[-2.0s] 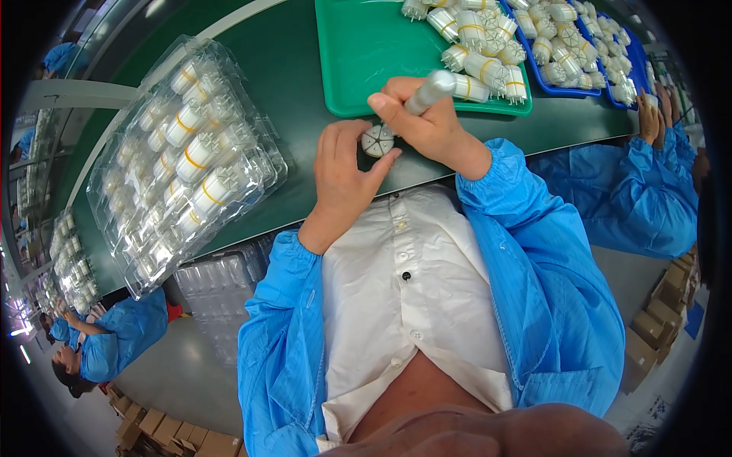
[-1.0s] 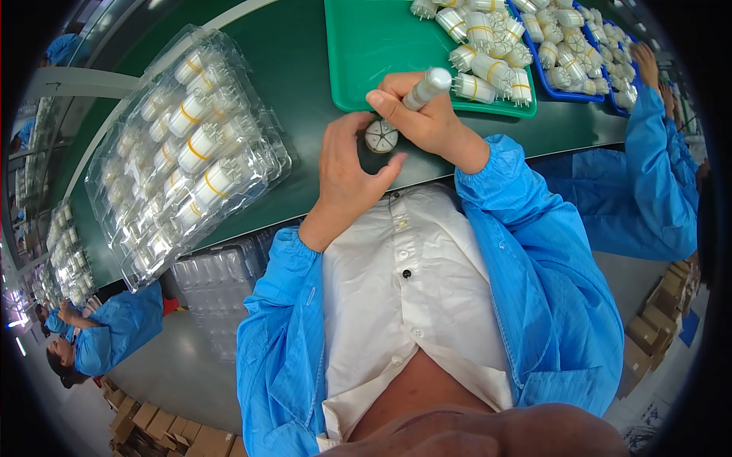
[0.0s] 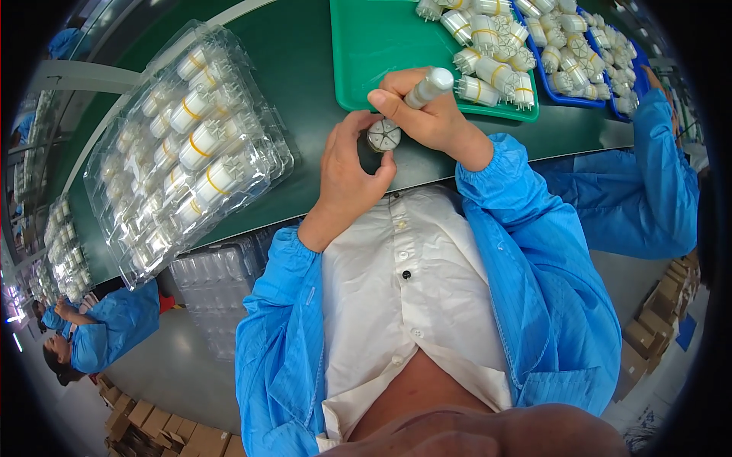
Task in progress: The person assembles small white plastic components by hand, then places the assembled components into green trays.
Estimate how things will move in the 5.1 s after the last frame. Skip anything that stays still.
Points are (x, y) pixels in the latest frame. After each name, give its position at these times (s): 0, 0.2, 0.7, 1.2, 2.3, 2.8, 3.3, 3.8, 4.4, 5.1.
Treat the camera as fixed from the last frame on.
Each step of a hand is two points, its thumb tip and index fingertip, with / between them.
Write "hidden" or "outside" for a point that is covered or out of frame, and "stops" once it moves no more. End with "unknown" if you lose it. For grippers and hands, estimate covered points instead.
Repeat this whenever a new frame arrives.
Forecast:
translucent syringe applicator: (426, 91) (429, 96) (474, 108) (448, 144) (468, 112) (453, 132) (464, 105) (465, 108) (467, 104) (440, 115)
banded bundle of white components: (384, 135) (383, 136) (158, 98) (167, 61) stops
banded bundle of white components: (430, 9) (430, 9) (430, 9) hidden (398, 146) (400, 147) (399, 142) (394, 142) stops
left hand: (387, 153)/(367, 112) (387, 156)/(371, 121) (162, 109)/(139, 83) (436, 26)/outside (411, 158)/(396, 130) (407, 159)/(396, 127) (406, 159)/(396, 121) (400, 158)/(388, 122) (398, 159)/(381, 118) (396, 161)/(382, 122)
right hand: (371, 99)/(397, 114) (378, 96)/(398, 112) (424, 86)/(439, 115) (409, 125)/(431, 137) (415, 104)/(429, 131) (400, 117)/(423, 134) (409, 101)/(426, 124) (405, 104)/(422, 128) (407, 98)/(423, 124) (387, 111)/(410, 127)

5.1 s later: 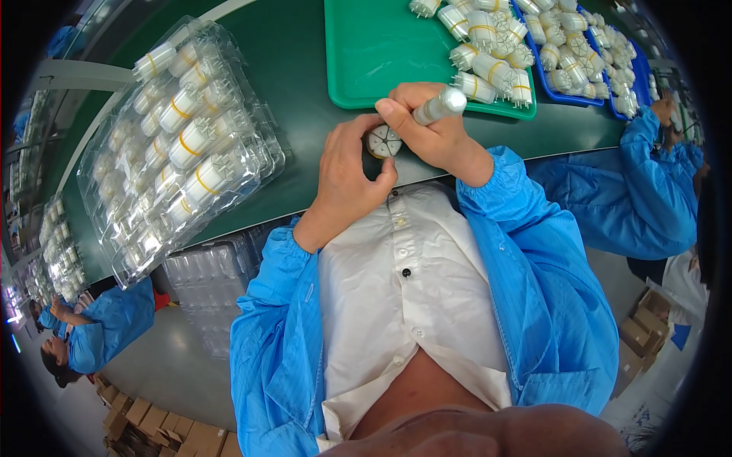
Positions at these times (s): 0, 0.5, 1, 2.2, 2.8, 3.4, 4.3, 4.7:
translucent syringe applicator: (435, 110) (434, 90) (463, 112) (428, 143) (480, 108) (441, 107) (452, 106) (450, 101)
banded bundle of white components: (384, 141) (382, 138) (158, 74) hidden hidden (138, 102) stops
banded bundle of white components: (424, 6) (424, 6) (424, 6) (424, 3) (392, 130) (390, 129) (388, 137) (386, 132)
left hand: (390, 156)/(376, 117) (385, 157)/(373, 122) (166, 98)/(152, 64) outside (400, 141)/(396, 110) (407, 149)/(396, 113) (403, 149)/(389, 119) (395, 145)/(385, 114)
right hand: (380, 105)/(404, 122) (376, 98)/(403, 115) (409, 92)/(425, 120) (396, 122)/(420, 133) (437, 87)/(440, 114) (402, 97)/(423, 119) (399, 98)/(417, 119) (399, 91)/(423, 114)

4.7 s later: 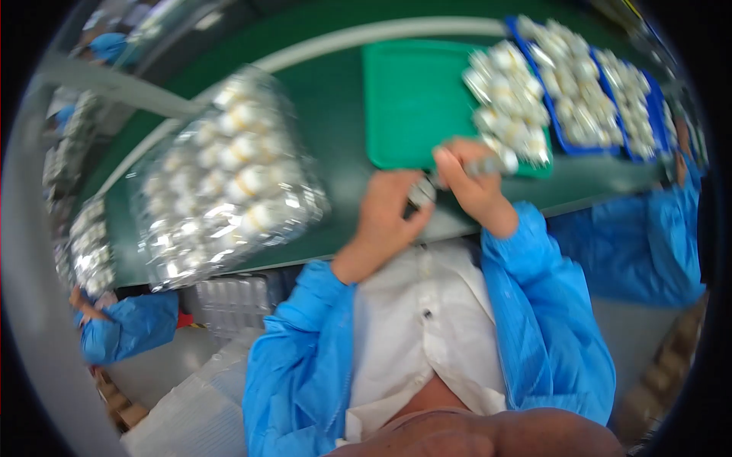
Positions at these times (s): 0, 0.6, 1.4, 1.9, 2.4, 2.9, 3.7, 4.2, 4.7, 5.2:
translucent syringe applicator: (475, 168) (450, 182) (482, 174) (489, 163) (463, 176) (451, 184) (501, 161) (459, 190) stops
banded bundle of white components: (421, 192) (421, 197) (421, 191) (417, 189) (419, 191) (421, 194) (420, 209) (379, 239) (190, 208) hidden
left hand: (428, 205)/(420, 177) (424, 201)/(414, 172) (429, 208)/(415, 178) (421, 206)/(413, 172) (422, 206)/(413, 171) (422, 204)/(408, 168) (414, 215)/(413, 175) (347, 236)/(375, 182) (206, 224)/(191, 198) (201, 186)/(206, 158)
right hand: (431, 159)/(451, 179) (428, 172)/(445, 180) (434, 159)/(451, 180) (437, 152)/(448, 179) (426, 159)/(442, 179) (416, 165)/(436, 179) (461, 146)/(461, 170) (420, 179)/(441, 190) (428, 179)/(449, 195) (422, 184)/(442, 195)

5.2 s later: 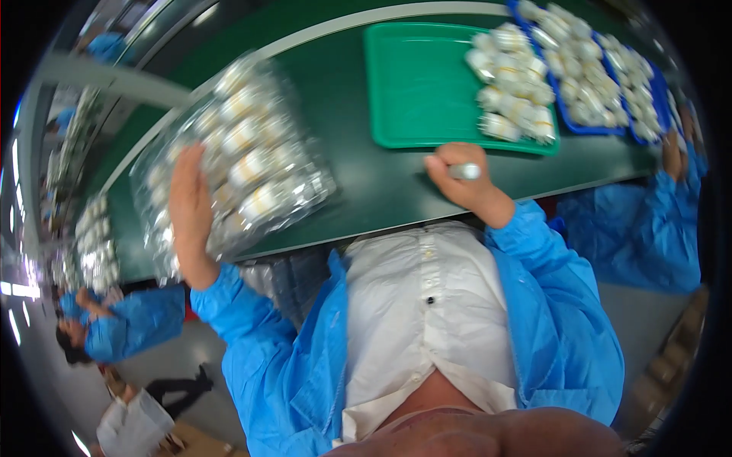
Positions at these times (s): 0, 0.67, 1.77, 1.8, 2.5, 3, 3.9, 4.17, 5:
translucent syringe applicator: (461, 171) (554, 205) (475, 161) (475, 159) (474, 151) (470, 146) (461, 149) (472, 134) (460, 128)
banded bundle of white components: (517, 110) (504, 96) (421, 178) (420, 178) (420, 175) (422, 174) (420, 174) (421, 174) (427, 171)
left hand: (198, 178)/(202, 149) (496, 137)/(516, 114) (436, 189)/(419, 161) (437, 189)/(419, 161) (427, 186)/(415, 159) (431, 187)/(415, 155) (426, 187)/(411, 155) (427, 192)/(409, 153) (427, 190)/(416, 158)
right hand: (424, 161)/(446, 172) (515, 173)/(524, 182) (429, 153)/(445, 169) (428, 152)/(443, 168) (426, 143)/(443, 160) (422, 144)/(441, 157) (419, 144)/(440, 159) (421, 141)/(437, 153) (418, 133)/(440, 150)

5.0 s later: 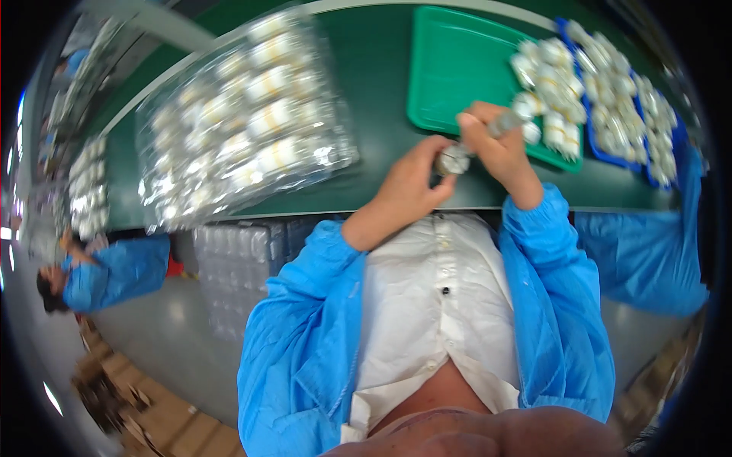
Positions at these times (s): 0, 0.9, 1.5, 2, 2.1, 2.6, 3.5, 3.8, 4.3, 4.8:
translucent syringe applicator: (500, 125) (520, 195) (548, 184) (523, 164) (523, 163) (524, 149) (516, 158) (524, 148) (531, 145) (517, 145)
banded bundle of white components: (528, 131) (528, 131) (494, 141) (459, 166) (460, 167) (462, 163) stops
left hand: (451, 178)/(446, 143) (360, 174)/(365, 145) (492, 148)/(495, 120) (469, 185)/(458, 154) (470, 185)/(457, 153) (461, 180)/(462, 148) (458, 177)/(458, 137) (463, 181)/(457, 139) (459, 179)/(456, 136) (460, 180)/(461, 145)
right hand: (459, 119)/(475, 141) (487, 168)/(502, 189) (518, 159)/(517, 183) (481, 141)/(492, 163) (480, 141)/(491, 162) (479, 131)/(490, 152) (475, 135)/(489, 155) (477, 131)/(493, 152) (481, 130)/(495, 150) (485, 127)/(492, 148)

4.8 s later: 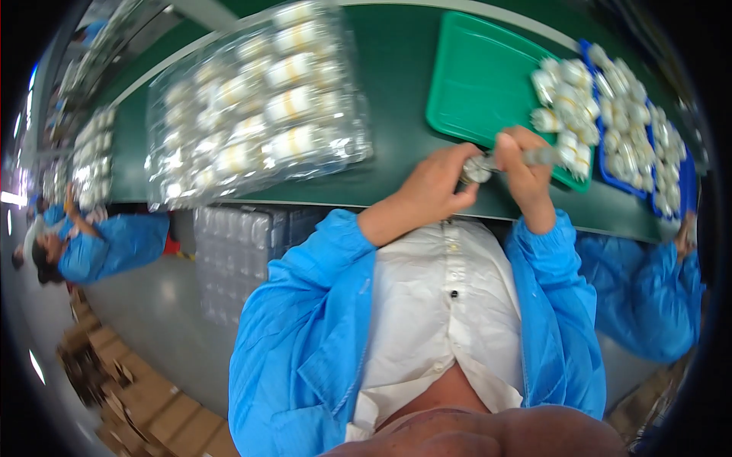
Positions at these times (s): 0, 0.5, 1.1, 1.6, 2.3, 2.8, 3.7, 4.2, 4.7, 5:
translucent syringe applicator: (530, 158) (547, 189) (537, 191) (551, 185) (519, 170) (528, 153) (545, 154) (529, 153) (512, 159) (529, 139)
banded bundle of white components: (477, 169) (237, 97) hidden hidden hidden hidden hidden hidden hidden hidden
banded bundle of white components: (547, 120) (547, 120) (545, 119) (472, 169) (472, 166) (474, 164) (472, 165) (469, 162) (466, 161) (463, 159)
left hand: (470, 186)/(475, 151) (242, 140)/(237, 102) (535, 131)/(536, 106) (473, 183)/(478, 152) (475, 181)/(475, 148) (472, 182)/(470, 140) (465, 179)/(465, 139) (467, 177)/(464, 136) (468, 178)/(464, 134) (462, 177)/(453, 134)
right hand: (500, 136)/(505, 158) (512, 156)/(510, 180) (513, 168)/(512, 190) (516, 152)/(514, 173) (486, 139)/(496, 160) (488, 135)/(497, 154) (501, 131)/(504, 159) (493, 132)/(500, 156) (479, 133)/(493, 157) (488, 122)/(495, 149)

